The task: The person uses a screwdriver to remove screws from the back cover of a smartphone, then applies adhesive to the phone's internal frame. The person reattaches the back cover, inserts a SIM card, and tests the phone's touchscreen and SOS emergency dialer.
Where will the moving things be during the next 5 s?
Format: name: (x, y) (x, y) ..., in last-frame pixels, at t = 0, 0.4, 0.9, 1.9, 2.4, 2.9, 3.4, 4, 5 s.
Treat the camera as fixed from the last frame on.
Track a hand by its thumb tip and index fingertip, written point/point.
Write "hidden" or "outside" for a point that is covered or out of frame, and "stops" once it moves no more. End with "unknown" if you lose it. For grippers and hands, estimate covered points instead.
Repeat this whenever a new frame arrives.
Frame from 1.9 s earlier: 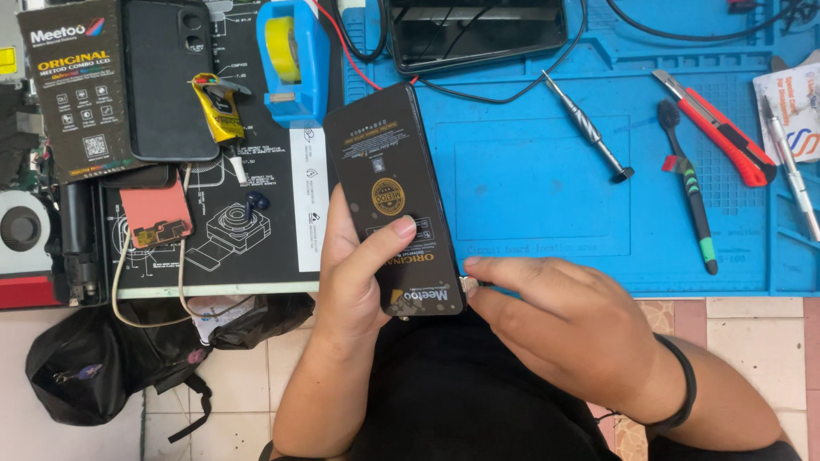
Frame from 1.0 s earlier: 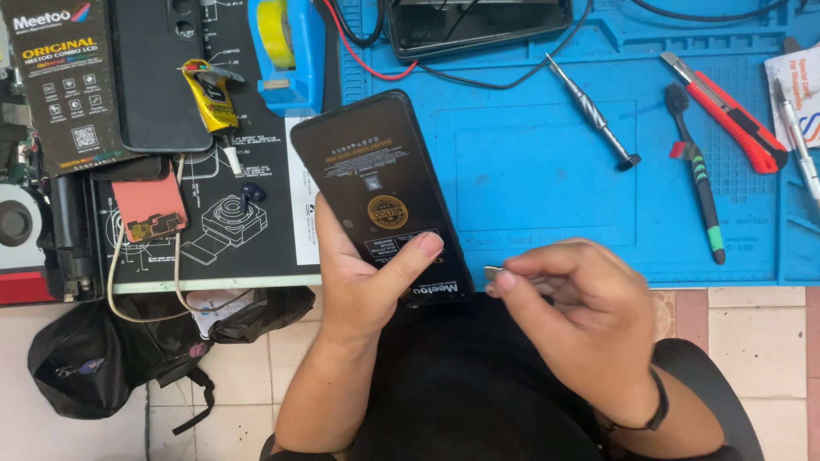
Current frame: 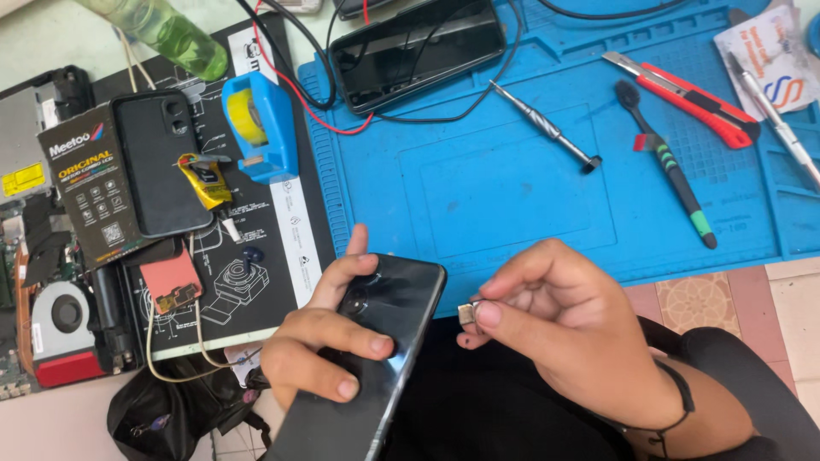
black Oppo smartphone: (359, 365) (417, 365) (423, 367) (438, 379) (435, 389) (449, 376) (500, 230) (496, 233) (497, 261)
small SIM card tray: (469, 312) (469, 288) (471, 280) (477, 286) (491, 311) hidden hidden hidden hidden
left hand: (358, 397)/(343, 388) (433, 391)/(417, 396) (443, 378)/(423, 392) (455, 387)/(430, 399) (448, 422)/(429, 423) (455, 400)/(445, 398) (441, 305)/(443, 279) (481, 301)/(473, 274) (463, 280)/(461, 272)
right hand: (494, 312)/(500, 293) (491, 280)/(497, 265) (489, 272)/(493, 260) (489, 288)/(488, 275) (505, 301)/(458, 267) (493, 310)/(461, 263) (564, 212)/(583, 146) (520, 259)/(550, 158) (511, 262)/(505, 215)

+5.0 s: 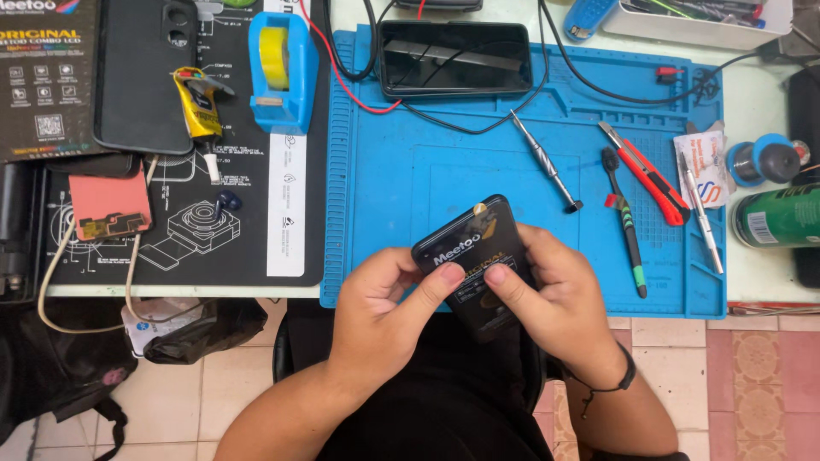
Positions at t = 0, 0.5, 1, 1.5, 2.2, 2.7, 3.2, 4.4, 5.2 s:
black Oppo smartphone: (480, 269) (484, 240) (479, 241) (481, 250) (488, 254) (473, 261) (464, 260) (486, 256) (479, 257)
clear printed Meetoo screen film: (480, 269) (483, 240) (476, 240) (479, 248) (486, 253) (474, 259) (467, 258) (484, 254) (478, 254)
left hand: (451, 278)/(448, 271) (428, 269)/(386, 203) (434, 278)/(403, 204) (426, 280)/(397, 204) (428, 284)/(406, 216) (415, 291)/(391, 218) (410, 295)/(384, 221) (396, 277)/(388, 220) (387, 278)/(386, 225)
right hand: (491, 273)/(491, 231) (465, 240)/(469, 209) (482, 293)/(457, 199) (500, 299)/(495, 212) (545, 286)/(569, 214) (544, 282)/(557, 228) (545, 283)/(553, 225) (558, 276)/(567, 226) (556, 268)/(560, 228)

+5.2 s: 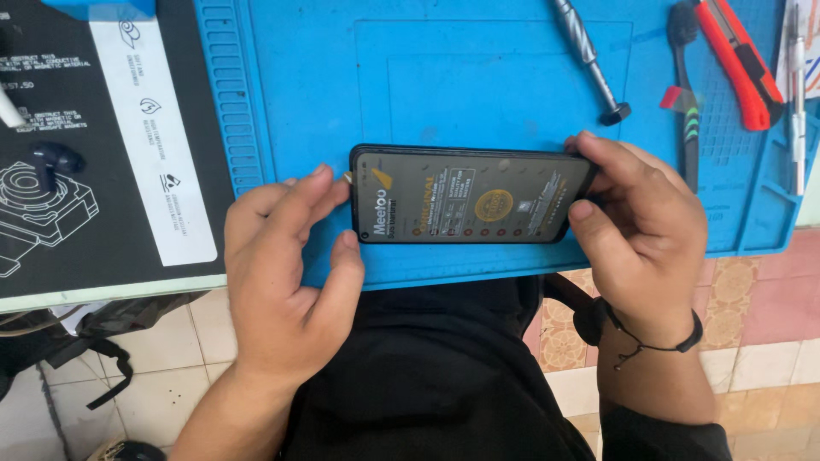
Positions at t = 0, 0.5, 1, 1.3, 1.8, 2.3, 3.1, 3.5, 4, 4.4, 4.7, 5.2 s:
black Oppo smartphone: (469, 196) (464, 198) (461, 199) (463, 199) (464, 199) (458, 194) (464, 184) (462, 191) (453, 200) (449, 210) stops
clear printed Meetoo screen film: (469, 197) (466, 200) (465, 200) (467, 200) (468, 200) (460, 195) (536, 196) (649, 228) hidden hidden hidden hidden
left hand: (344, 240)/(326, 172) (345, 240)/(324, 177) (349, 239)/(322, 176) (348, 242)/(322, 176) (351, 240)/(330, 176) (352, 222)/(302, 158) (610, 281)/(628, 268) (442, 273)/(381, 118) (395, 253)/(347, 127) (392, 253)/(343, 156) (392, 257)/(345, 168) (396, 256)/(347, 183)
right hand: (575, 203)/(587, 146) (543, 203)/(579, 150) (560, 214)/(580, 151) (559, 214)/(577, 151) (562, 212)/(580, 145) (499, 248)/(562, 128) (544, 241)/(581, 183) (680, 209)/(684, 210) (743, 184)/(731, 162) (574, 254)/(617, 216) (491, 318)/(515, 253) (482, 311)/(517, 230)

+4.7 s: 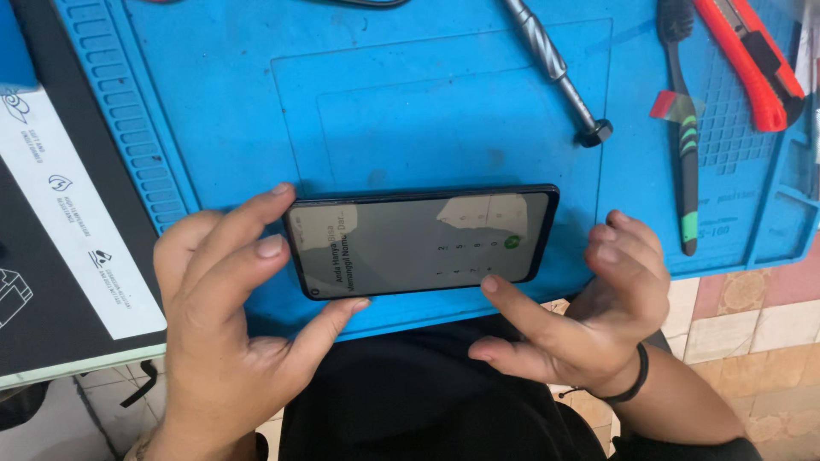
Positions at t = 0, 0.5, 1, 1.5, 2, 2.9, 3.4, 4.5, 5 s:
black Oppo smartphone: (420, 242) (423, 240) (431, 234) (443, 225) (437, 225) stops
left hand: (356, 303)/(279, 234) (361, 301)/(286, 246) (365, 296)/(305, 238) (374, 301)/(324, 234) (372, 299)/(324, 230) (369, 302)/(320, 232) (369, 304)/(318, 234) (368, 305)/(312, 237) (367, 307)/(312, 240)
right hand: (469, 360)/(493, 286) (459, 351)/(494, 258) (447, 351)/(470, 267) (442, 349)/(468, 268) (435, 319)/(470, 224) (460, 299)/(515, 211) (462, 308)/(512, 214) (496, 305)/(557, 218) (433, 308)/(395, 192)

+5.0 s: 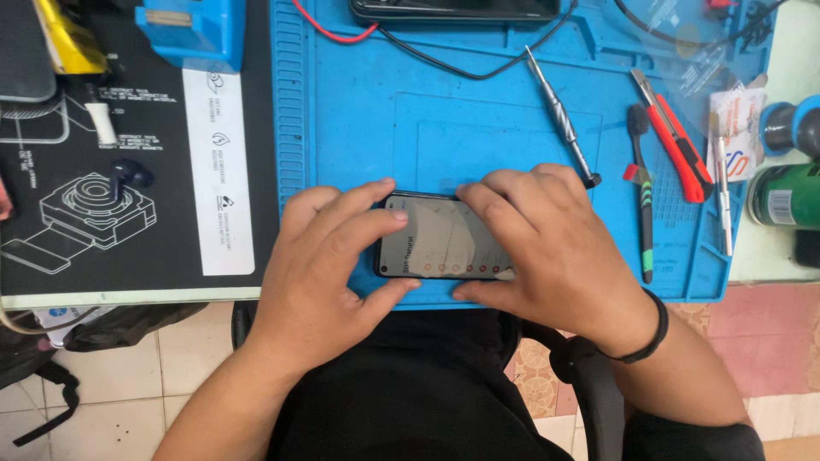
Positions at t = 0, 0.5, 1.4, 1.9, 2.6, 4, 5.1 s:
black Oppo smartphone: (468, 237) (457, 213) (354, 292) (358, 269) (378, 249) (375, 245) (475, 271)
left hand: (412, 287)/(399, 214) (414, 278)/(332, 167) (353, 299)/(325, 167) (374, 261)/(324, 188) (358, 248)/(341, 184) (381, 236)/(361, 190) (435, 297)/(439, 250)
right hand: (464, 297)/(463, 191) (447, 263)/(490, 165) (393, 385)/(428, 319) (404, 318)/(433, 262) (436, 275)/(453, 233) (428, 267)/(440, 213) (497, 279)/(535, 233)

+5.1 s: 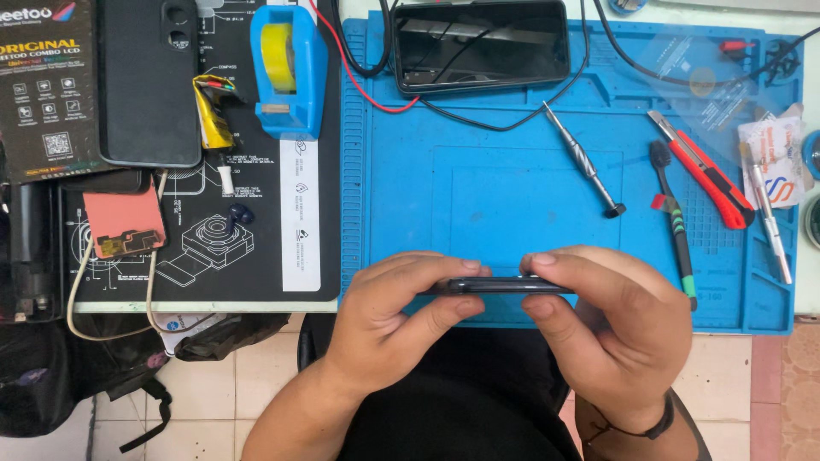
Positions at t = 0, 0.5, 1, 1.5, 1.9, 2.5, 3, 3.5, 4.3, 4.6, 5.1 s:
black Oppo smartphone: (502, 286) (424, 244) (424, 240) (424, 244) (417, 241) (409, 229) (408, 225) (412, 226) (424, 241) (427, 242) (431, 246)
left hand: (468, 309)/(470, 268) (381, 225)/(394, 211) (380, 220)/(395, 202) (381, 223)/(397, 207) (364, 226)/(388, 209) (351, 219)/(375, 193) (356, 215)/(380, 188) (362, 218)/(383, 193) (377, 228)/(401, 197) (383, 228)/(408, 191) (392, 233)/(410, 181)
right hand: (523, 293)/(553, 251) (473, 272)/(482, 232) (476, 274)/(478, 229) (475, 285)/(485, 237) (463, 297)/(480, 228) (467, 312)/(470, 239) (465, 315)/(472, 235) (465, 315)/(475, 235) (485, 293)/(485, 238) (489, 285)/(486, 240) (489, 288)/(490, 242)

